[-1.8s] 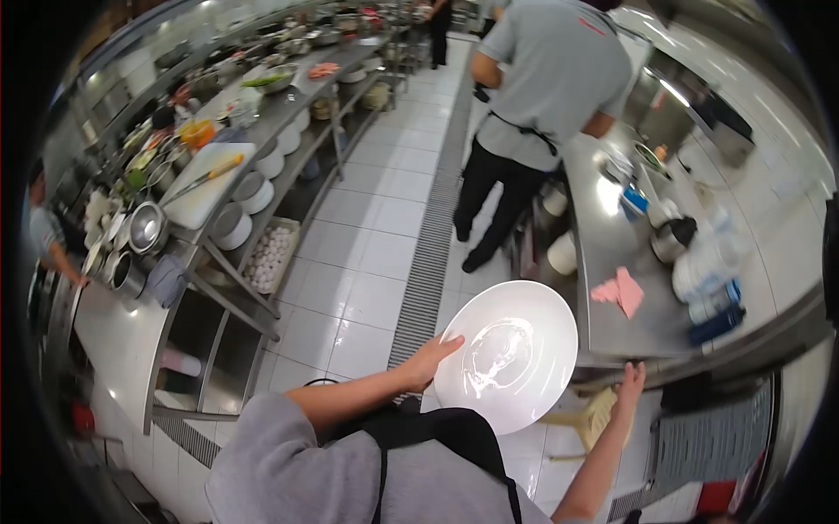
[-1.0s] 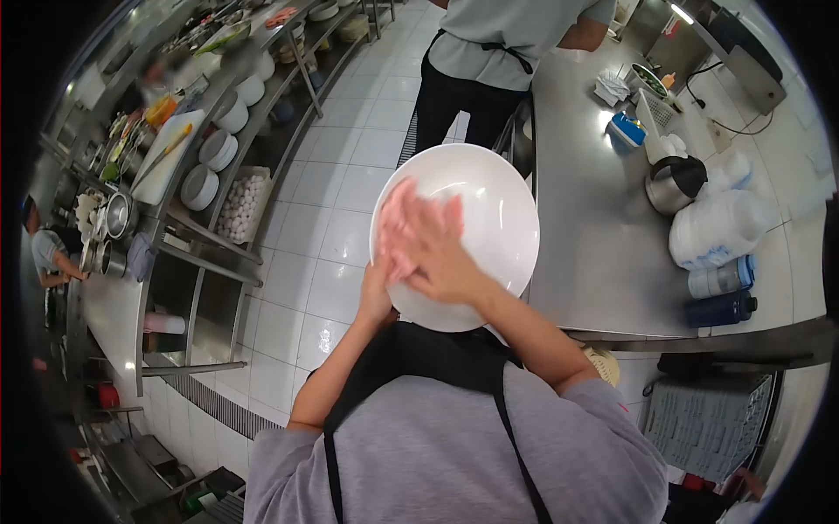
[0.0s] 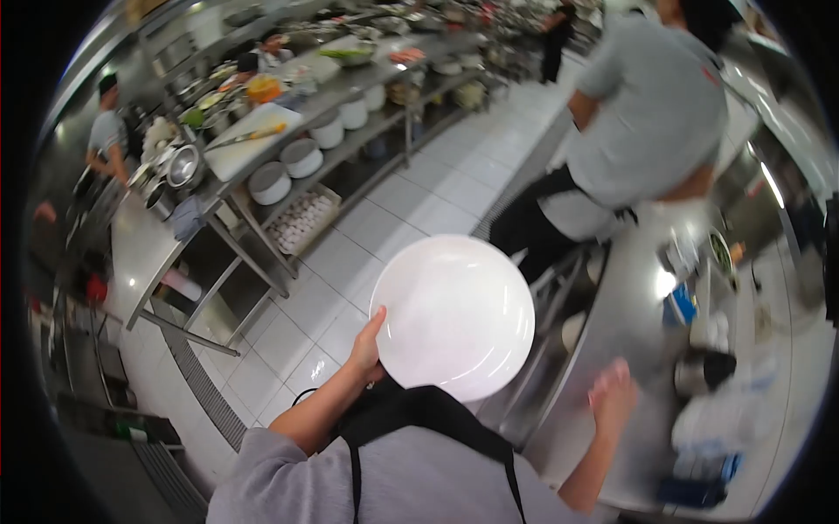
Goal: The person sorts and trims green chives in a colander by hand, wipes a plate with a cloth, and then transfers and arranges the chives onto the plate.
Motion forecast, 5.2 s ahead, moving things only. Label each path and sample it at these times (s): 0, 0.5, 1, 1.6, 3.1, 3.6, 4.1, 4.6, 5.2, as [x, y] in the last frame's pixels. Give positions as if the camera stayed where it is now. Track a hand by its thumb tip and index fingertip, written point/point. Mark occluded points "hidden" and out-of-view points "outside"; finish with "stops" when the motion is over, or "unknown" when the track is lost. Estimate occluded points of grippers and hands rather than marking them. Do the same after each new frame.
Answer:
white round plate: [452, 317] [395, 212] [386, 137] [352, 91] [349, 77] stops
bunch of green chives: [343, 55] [343, 55] [343, 55] [343, 55] [345, 60] [350, 41] [342, 53] [337, 80] [339, 73]
left hand: [383, 303]/[404, 304] [334, 197]/[354, 204] [347, 121]/[361, 127] [330, 78]/[336, 83] [348, 53]/[344, 61] [348, 32]/[344, 40] [338, 38]/[336, 47] [335, 78]/[319, 87] [338, 76]/[317, 74]
right hand: [598, 376]/[599, 368] [461, 228]/[463, 213] [452, 129]/[453, 125] [393, 61]/[393, 59] [354, 51]/[353, 59] [354, 34]/[350, 40] [346, 45]/[342, 53] [356, 70]/[351, 68] [353, 70]/[350, 62]

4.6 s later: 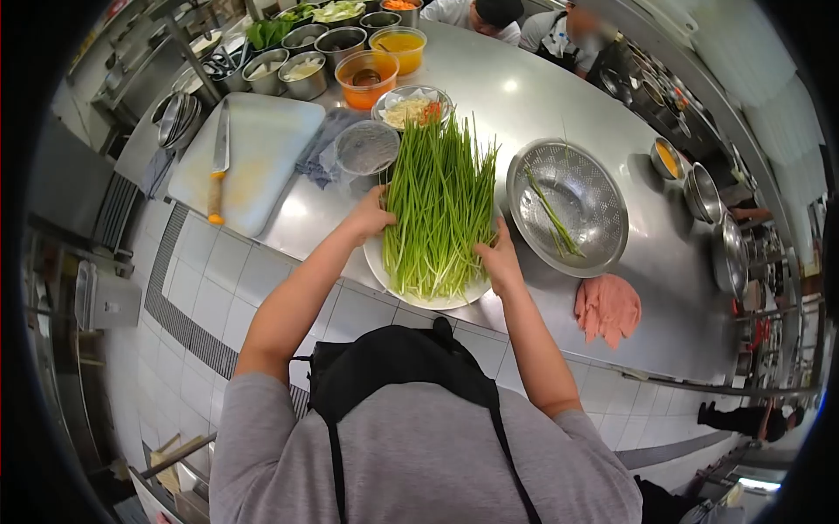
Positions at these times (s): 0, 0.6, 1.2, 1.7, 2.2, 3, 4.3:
left hand: [403, 217]/[387, 186] [403, 226]/[372, 176] [350, 229]/[350, 219] [338, 215]/[338, 207] [397, 212]/[391, 197] [379, 198]/[358, 173] [379, 259]/[364, 259]
right hand: [474, 243]/[499, 215] [451, 246]/[495, 214] [563, 165]/[568, 168] [565, 216]/[567, 213] [456, 224]/[464, 217] [462, 218]/[473, 197] [417, 228]/[425, 227]

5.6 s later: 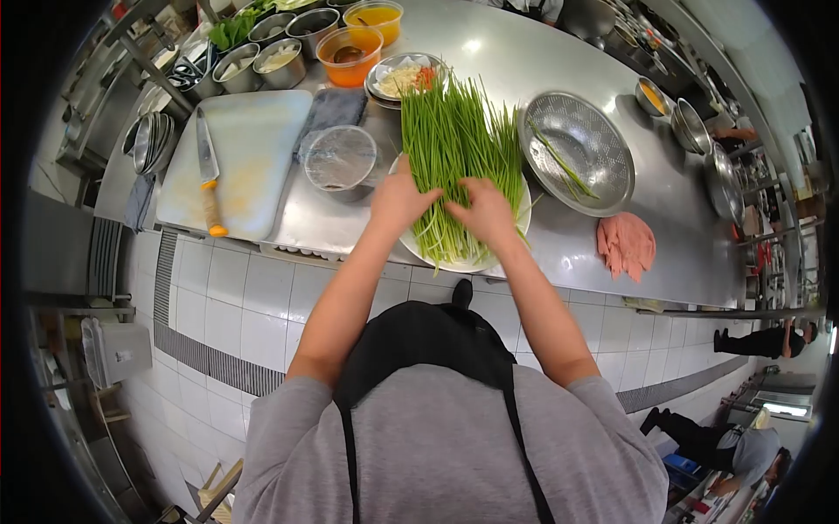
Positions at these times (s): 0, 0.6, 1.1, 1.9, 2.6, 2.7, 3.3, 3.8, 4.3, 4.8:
few loose chive stalks: [560, 161] [560, 161] [560, 161] [560, 161] [560, 161] [560, 161] [556, 159] [480, 189] [472, 195] hidden
left hand: [425, 186]/[404, 151] [423, 208]/[399, 150] [427, 216]/[410, 164] [401, 208]/[383, 174] [405, 225]/[399, 205] [410, 227]/[403, 205] [403, 231]/[395, 214] [478, 173]/[474, 169] [442, 167]/[451, 170] [443, 166]/[447, 166]
right hand: [459, 199]/[468, 177] [466, 208]/[475, 183] [452, 223]/[459, 220] [431, 241]/[441, 239] [557, 185]/[559, 185] [589, 174]/[590, 171] [567, 182]/[576, 177] [488, 205]/[492, 203] [479, 206]/[476, 212] [474, 200]/[481, 199]

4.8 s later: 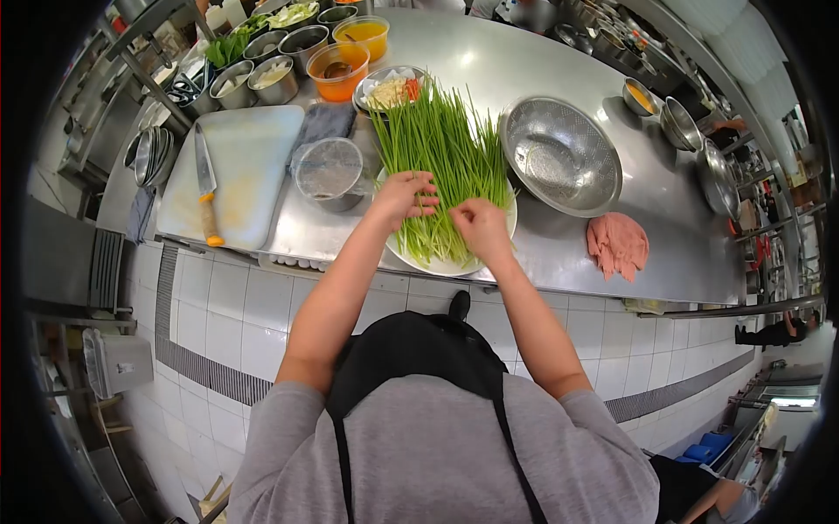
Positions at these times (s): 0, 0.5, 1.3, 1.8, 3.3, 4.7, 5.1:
left hand: [426, 173]/[431, 174] [420, 166]/[431, 160] [430, 226]/[433, 216] [432, 215]/[433, 205] [448, 220]/[463, 208] [452, 184]/[445, 188] [451, 182]/[442, 180]
right hand: [457, 205]/[465, 203] [449, 211]/[450, 218] [458, 191]/[459, 186] [438, 171]/[439, 167] [494, 215]/[504, 222] [480, 173]/[485, 178] [474, 170]/[469, 165]

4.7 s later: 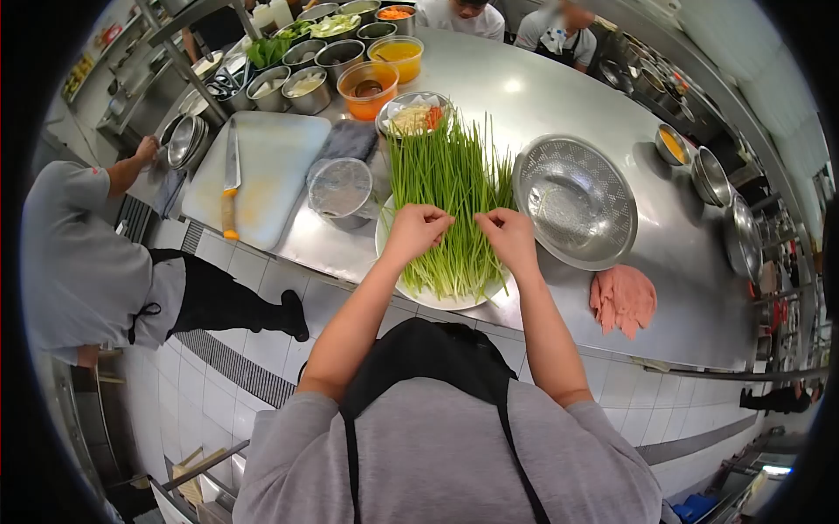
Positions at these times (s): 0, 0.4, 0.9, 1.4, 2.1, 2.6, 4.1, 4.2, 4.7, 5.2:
left hand: [452, 221]/[447, 223] [448, 219]/[441, 216] [455, 217]/[445, 207] [465, 208]/[458, 195] [559, 214]/[550, 216] [490, 204]/[483, 207] [449, 242]/[445, 224] [451, 239]/[448, 223] [488, 233]/[487, 210] [463, 238]/[456, 203]
right hand: [480, 213]/[486, 219] [474, 210]/[470, 204] [578, 202]/[582, 199] [537, 210]/[543, 214] [580, 200]/[581, 202] [555, 204]/[555, 204] [467, 238]/[483, 211] [479, 230]/[506, 202] [553, 136]/[579, 113] [478, 247]/[492, 218]

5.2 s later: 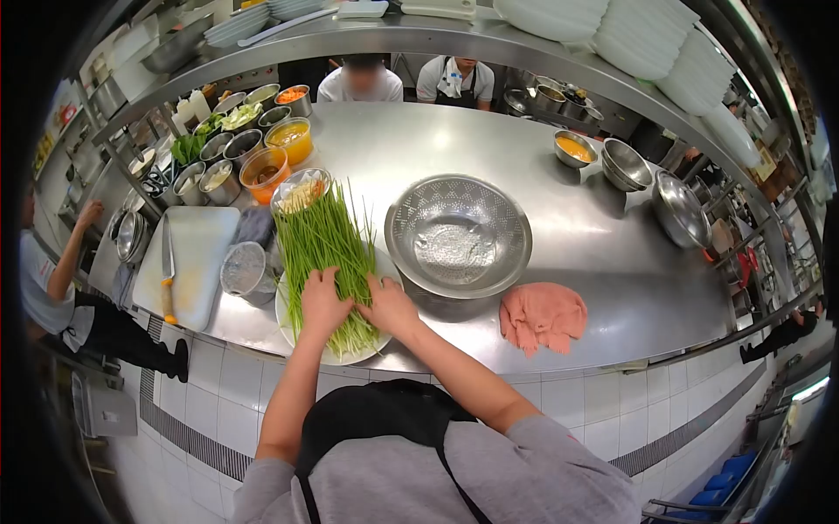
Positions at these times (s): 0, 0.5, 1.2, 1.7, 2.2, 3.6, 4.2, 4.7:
single chive stalk: hidden hidden hidden hidden hidden [399, 237] [378, 237] [354, 220]
left hand: [348, 297]/[334, 265] [327, 293]/[316, 265] [323, 298]/[304, 260] [309, 294]/[298, 264] [361, 280]/[364, 262] [337, 304]/[340, 292] [305, 283]/[303, 276] [287, 291]/[285, 284]
right hand: [364, 302]/[372, 273] [365, 294]/[375, 260] [351, 299]/[369, 255] [371, 283]/[378, 259] [391, 325]/[403, 310] [417, 280]/[414, 275] [377, 261]/[380, 259] [357, 226]/[358, 225]

